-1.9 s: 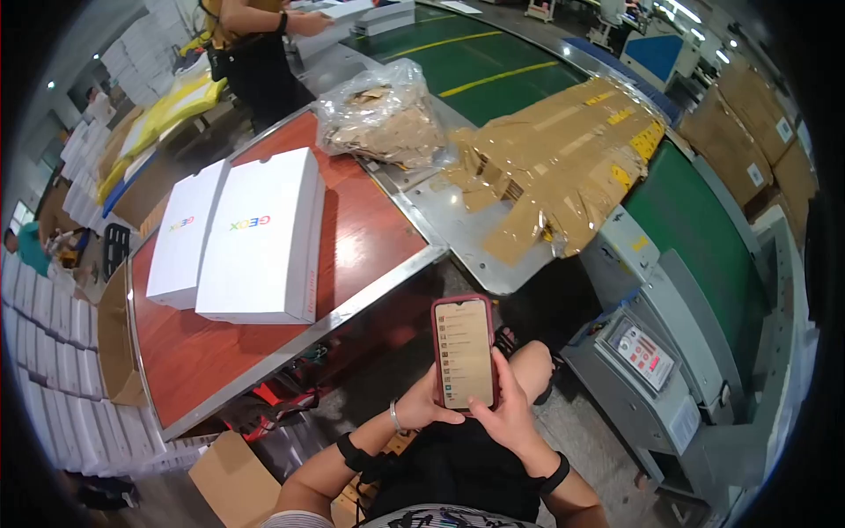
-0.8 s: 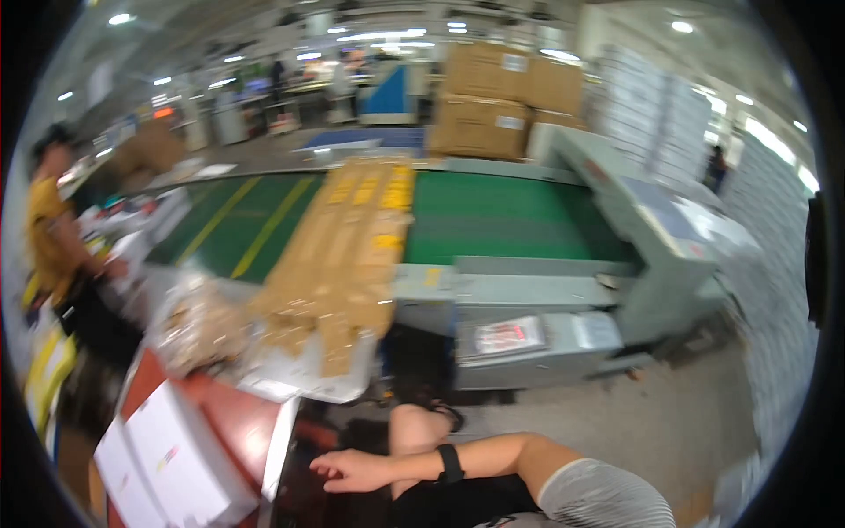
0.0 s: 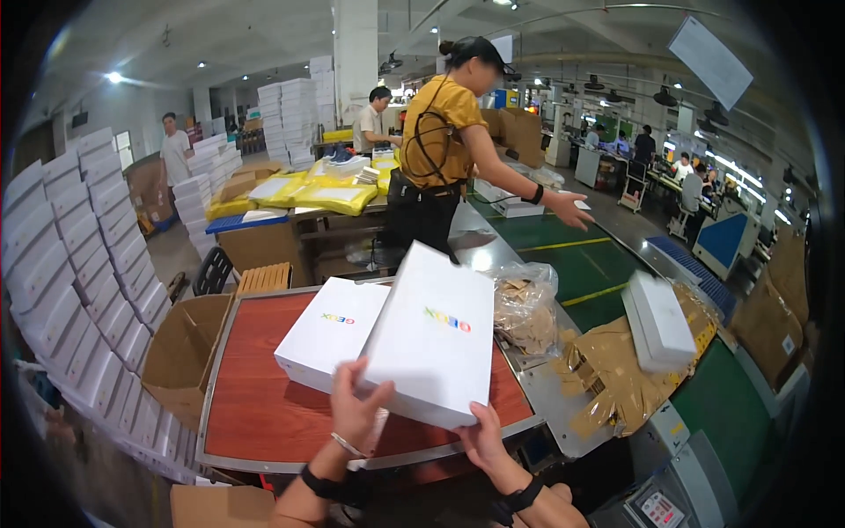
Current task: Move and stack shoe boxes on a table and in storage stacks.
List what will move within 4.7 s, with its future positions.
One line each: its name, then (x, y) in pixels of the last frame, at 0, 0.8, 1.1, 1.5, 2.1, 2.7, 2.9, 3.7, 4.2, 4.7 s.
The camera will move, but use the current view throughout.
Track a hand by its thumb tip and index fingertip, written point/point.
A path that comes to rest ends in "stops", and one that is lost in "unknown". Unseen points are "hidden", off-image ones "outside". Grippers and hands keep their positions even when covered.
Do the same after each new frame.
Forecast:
white GEOX shoe box: (433, 333) (308, 305) (365, 302) (459, 333) (457, 329) (447, 336) (458, 325) (651, 367) hidden hidden
white GEOX shoe box: (330, 330) (332, 372) (355, 380) (398, 333) (373, 333) (369, 357) (377, 361) (512, 440) outside hidden
left hand: (386, 383)/(364, 364) (273, 355)/(285, 357) (302, 349)/(312, 346) (370, 329)/(391, 331) (349, 390)/(337, 331) (327, 348)/(347, 342) (341, 354)/(361, 351) outside/(488, 522) unknown
right hand: (471, 403)/(462, 387) (318, 351)/(332, 335) (406, 351)/(417, 337) (483, 335)/(465, 338) (487, 340)/(467, 335) (472, 296)/(449, 306) (469, 301)/(446, 313) (633, 368)/(614, 387) (557, 471)/(517, 496) unknown

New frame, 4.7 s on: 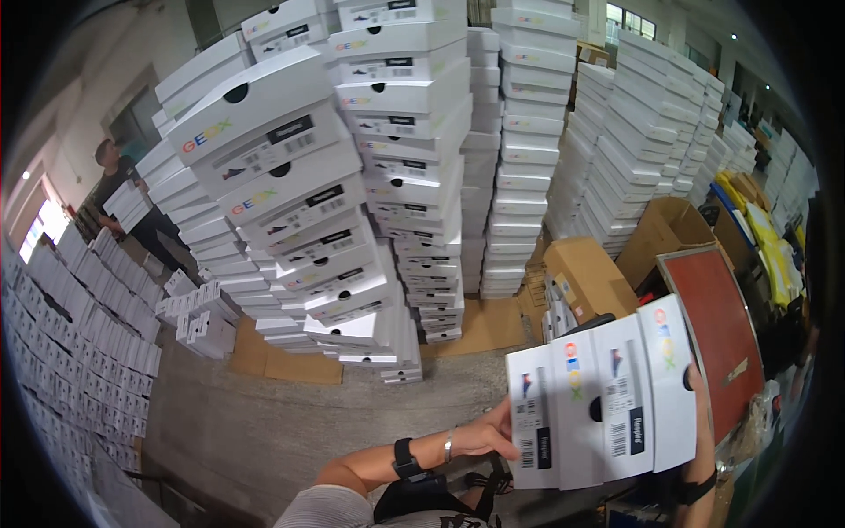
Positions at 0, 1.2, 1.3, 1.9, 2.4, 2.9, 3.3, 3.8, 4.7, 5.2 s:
white GEOX shoe box: (647, 385) (429, 371) (437, 366) (445, 359) (445, 357) (431, 358) hidden hidden hidden hidden
white GEOX shoe box: (554, 412) (425, 429) (429, 419) hidden hidden hidden hidden hidden hidden hidden
left hand: (514, 456)/(535, 395) (419, 441)/(427, 429) (424, 433)/(430, 421) (426, 413)/(418, 404) (430, 402)/(430, 397) (337, 472)/(330, 468) (314, 500)/(305, 495) outside (141, 514)/(144, 524) (123, 479)/(126, 490)
right hand: (688, 364)/(657, 353) (448, 383)/(433, 368) (451, 375)/(437, 361) (467, 380)/(471, 372) (476, 377)/(469, 378) (434, 424)/(436, 429) (357, 433)/(362, 436) (193, 471)/(197, 472) outside (93, 452)/(100, 456)

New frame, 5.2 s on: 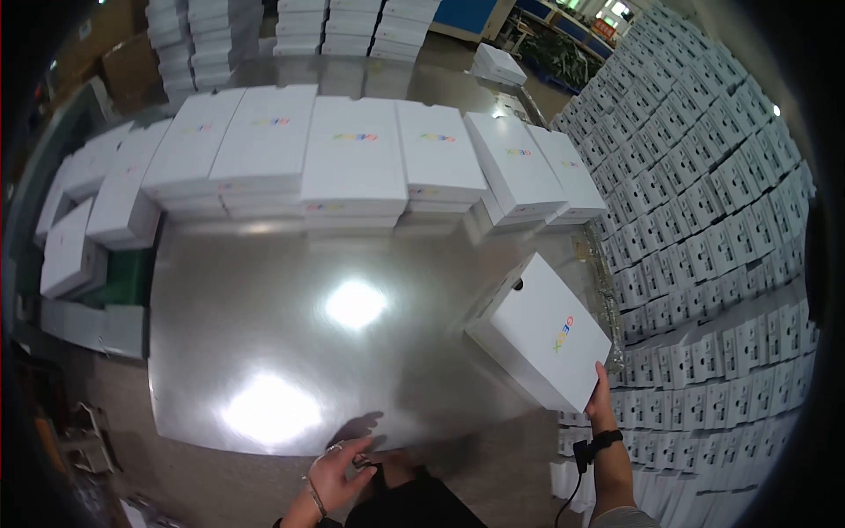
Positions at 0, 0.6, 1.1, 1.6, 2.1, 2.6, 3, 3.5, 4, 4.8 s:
white GEOX shoe box: (544, 333) (539, 354) (427, 375) (346, 363) (366, 359) (380, 395) (358, 361) (338, 357) (292, 361) (272, 375)
white GEOX shoe box: (512, 165) (512, 165) (529, 170) (578, 296) (586, 314) (506, 352) (520, 341) (514, 330) (416, 341) (394, 340)
white GEOX shoe box: (568, 172) (568, 172) (568, 172) (568, 172) (568, 172) (568, 172) (568, 172) (568, 172) (568, 172) (592, 192)
left hand: (375, 471)/(366, 440) (406, 478)/(396, 447) (387, 407)/(359, 378) (318, 397)/(297, 383) (342, 401)/(318, 381) (320, 453)/(331, 435) (269, 379)/(308, 367) (245, 372)/(285, 357) (293, 408)/(251, 369) unknown
right hand: (599, 362)/(583, 359) (602, 360)/(587, 360) (541, 209)/(532, 221) (616, 326)/(606, 325) (593, 338)/(575, 340) (541, 395)/(523, 387) (577, 322)/(535, 335) (584, 318)/(536, 325) (457, 395)/(446, 364) (598, 226)/(584, 225)

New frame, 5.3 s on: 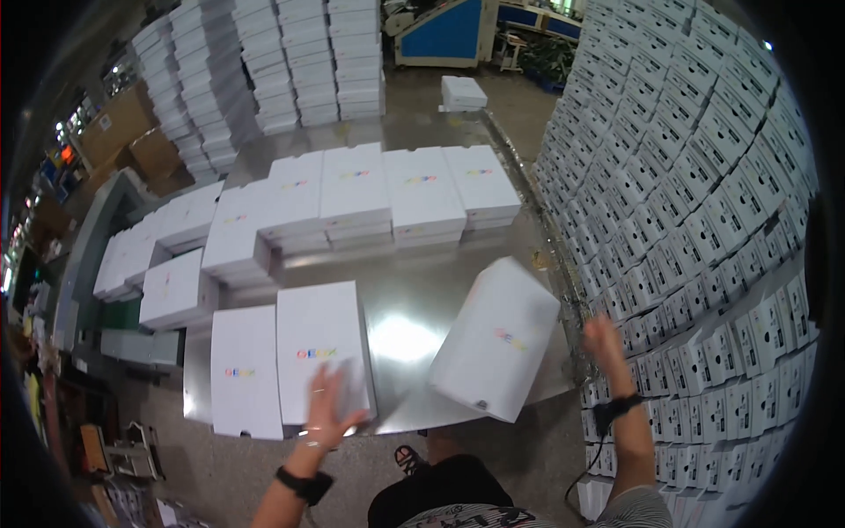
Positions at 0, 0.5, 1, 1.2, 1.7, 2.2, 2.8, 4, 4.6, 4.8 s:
white GEOX shoe box: (496, 339) (452, 336) (386, 285) (432, 330) (423, 351) (423, 351) (423, 351) (419, 355) (422, 371) (422, 371)
white GEOX shoe box: (482, 183) (482, 183) (482, 183) (482, 183) (487, 179) (528, 285) (548, 365) (540, 282) (518, 342) (518, 342)
left hand: (362, 416)/(334, 371) (400, 353)/(393, 341) (346, 400)/(317, 347) (401, 405)/(373, 359) (412, 421)/(393, 382) (400, 406)/(376, 376) (395, 392)/(372, 363) (464, 355)/(437, 320) (495, 385)/(482, 348) (495, 388)/(482, 348)
right hand: (595, 320)/(588, 320) (509, 348)/(487, 345) (492, 327)/(463, 310) (490, 372)/(479, 353) (496, 211)/(495, 221) (582, 311)/(572, 310) (613, 370)/(594, 365) (577, 325)/(562, 316) (462, 220)/(461, 226) (479, 208)/(476, 211)

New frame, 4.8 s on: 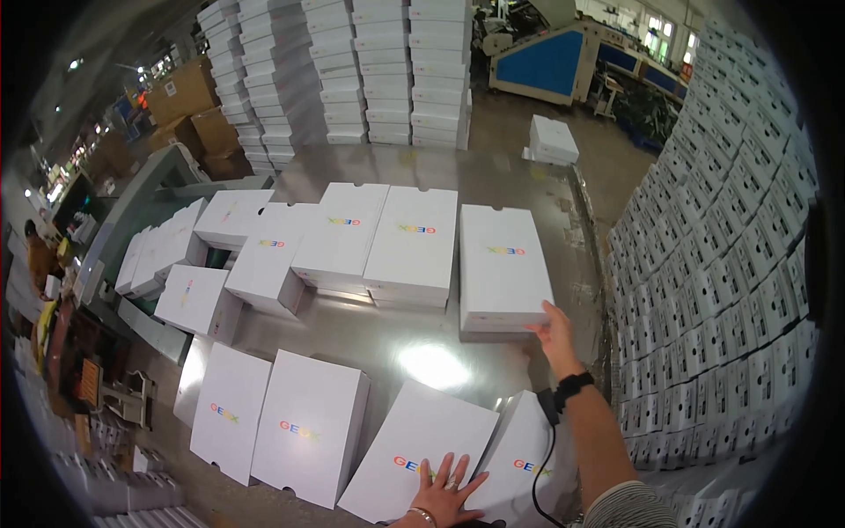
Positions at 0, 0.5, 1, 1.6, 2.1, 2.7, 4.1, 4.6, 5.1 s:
white GEOX shoe box: (504, 267) (521, 376) (462, 479) (407, 508) (424, 459) (422, 480) (444, 486) stops
white GEOX shoe box: (413, 243) (413, 243) (413, 243) (413, 243) (413, 243) (413, 243) (446, 449) (312, 446) (178, 429)
left hand: (480, 514)/(486, 472) (361, 452)/(346, 422) (400, 479)/(411, 438) (289, 521)/(323, 464) (368, 471)/(382, 447) outside/(365, 487) outside/(348, 475) outside/(203, 465) (124, 476)/(134, 426)
right hand: (548, 304)/(544, 303) (655, 351)/(642, 355) (542, 494)/(523, 473) outside/(499, 514) (468, 515)/(463, 498) (484, 304)/(489, 311) (510, 527)/(501, 506) outside/(381, 525) (208, 515)/(217, 487)

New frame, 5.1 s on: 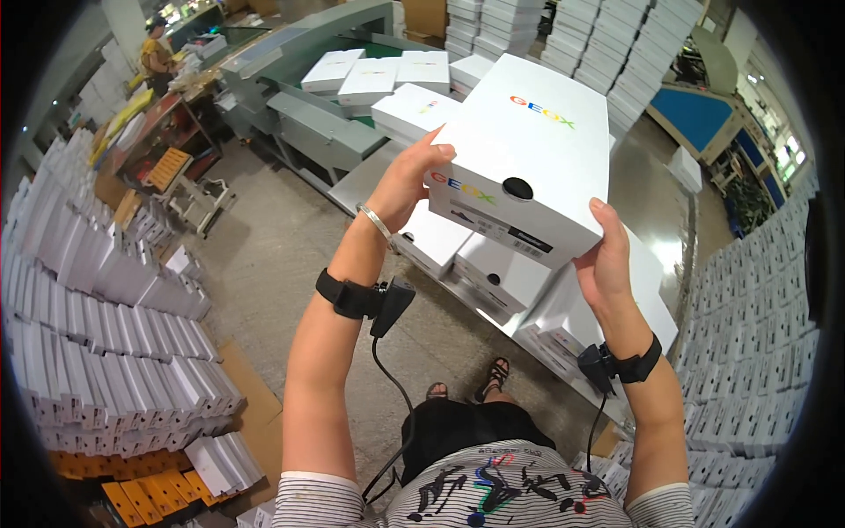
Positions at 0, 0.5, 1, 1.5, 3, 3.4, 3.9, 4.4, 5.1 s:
white GEOX shoe box: (526, 152) (455, 184) (451, 198) (346, 171) (409, 152) stops
white GEOX shoe box: (579, 148) (579, 148) (579, 148) (579, 148) (589, 140) (485, 212) (480, 164) (521, 128) (566, 169)
left hand: (450, 149)/(453, 129) (405, 202)/(384, 173) (377, 230)/(378, 218) (275, 209)/(270, 201) (392, 152)/(396, 141) (448, 227)/(456, 213) (449, 150)/(468, 157) (479, 115)/(507, 122) (512, 141)/(530, 150)
right hand: (595, 202)/(578, 196) (542, 246)/(541, 233) (576, 197)/(574, 194) (539, 187)/(539, 185) (656, 188)/(644, 192) (508, 270)/(504, 276) (531, 214)/(522, 215) (594, 193)/(577, 196) (622, 235)/(609, 231)

